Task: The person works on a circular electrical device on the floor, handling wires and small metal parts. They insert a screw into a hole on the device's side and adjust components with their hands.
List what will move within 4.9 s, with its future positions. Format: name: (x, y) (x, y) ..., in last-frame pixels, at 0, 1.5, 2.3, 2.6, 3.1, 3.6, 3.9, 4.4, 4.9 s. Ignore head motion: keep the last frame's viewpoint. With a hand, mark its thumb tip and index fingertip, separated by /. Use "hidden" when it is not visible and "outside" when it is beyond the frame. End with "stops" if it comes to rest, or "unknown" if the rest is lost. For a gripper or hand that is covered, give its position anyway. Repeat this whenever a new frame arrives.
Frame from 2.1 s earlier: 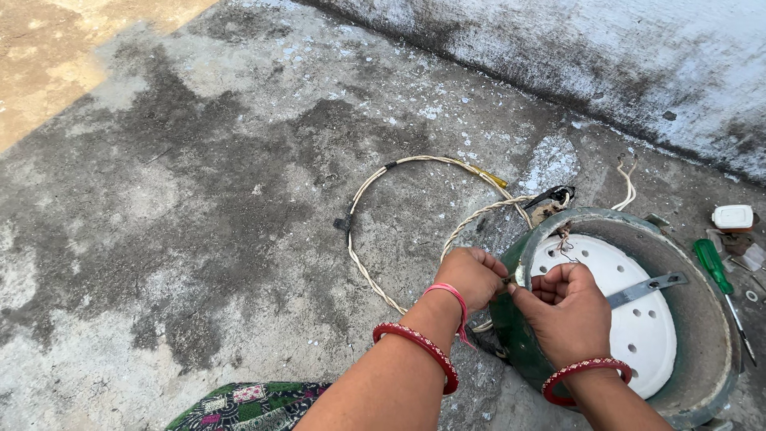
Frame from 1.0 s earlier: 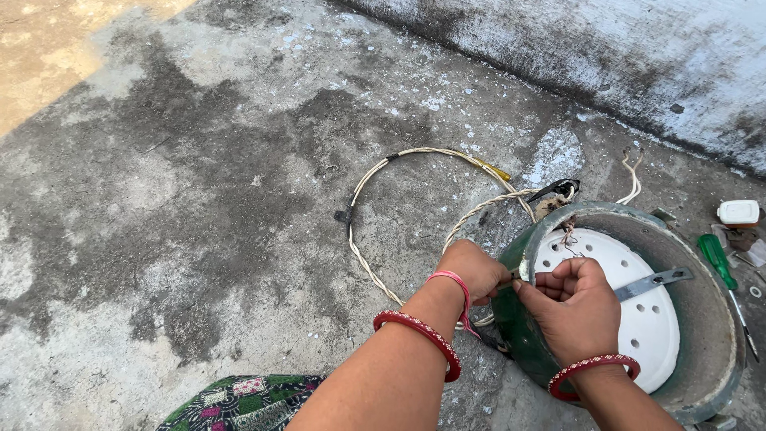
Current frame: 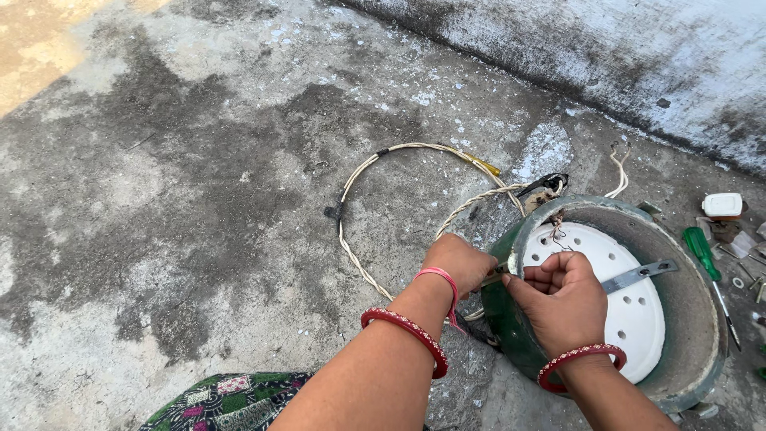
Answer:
left hand: (489, 265)/(477, 275) (493, 262)/(499, 255) (496, 268)/(485, 272) (494, 261)/(494, 259) (492, 261)/(495, 257) (494, 264)/(499, 257) (496, 270)/(489, 270) stops

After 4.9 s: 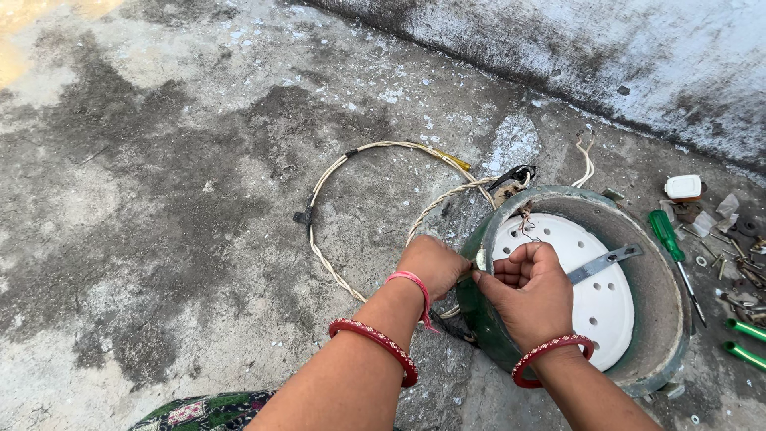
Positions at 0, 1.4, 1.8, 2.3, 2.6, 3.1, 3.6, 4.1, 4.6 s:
left hand: (468, 265)/(459, 269) (463, 259)/(456, 263) (462, 262)/(465, 255) (459, 263)/(461, 254) (460, 273)/(460, 270) (447, 262)/(443, 270) (448, 263)/(447, 266) (453, 271)/(454, 262) (454, 275)/(455, 269)
right hand: (479, 276)/(509, 261) (477, 277)/(507, 262) (476, 277)/(506, 262) (474, 276)/(505, 263) (480, 280)/(504, 262) (514, 279)/(511, 254) (514, 275)/(509, 252) stops

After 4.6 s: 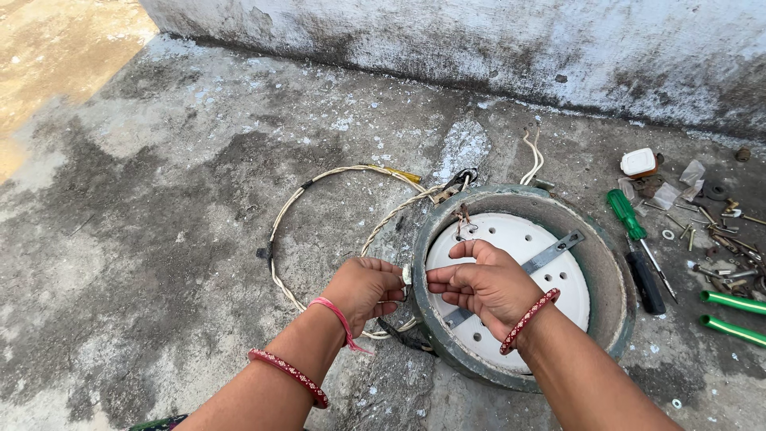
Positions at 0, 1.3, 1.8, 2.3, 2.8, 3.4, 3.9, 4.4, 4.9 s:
black-handled screwdriver: (646, 281) (646, 281) (646, 281) (646, 281) (646, 281) (646, 281) (639, 270) (700, 225) (483, 262)
left hand: (402, 284)/(404, 278) (400, 280)/(402, 273) (401, 282)/(404, 275) (394, 278)/(397, 278) (389, 278)/(391, 276) stops
right hand: (450, 274)/(450, 253) (451, 275)/(450, 254) (451, 274)/(448, 253) (446, 269)/(447, 255) (452, 255)/(450, 254) (683, 253)/(685, 248) (635, 288)/(649, 268) (689, 251)/(699, 234) (512, 273)/(501, 259)

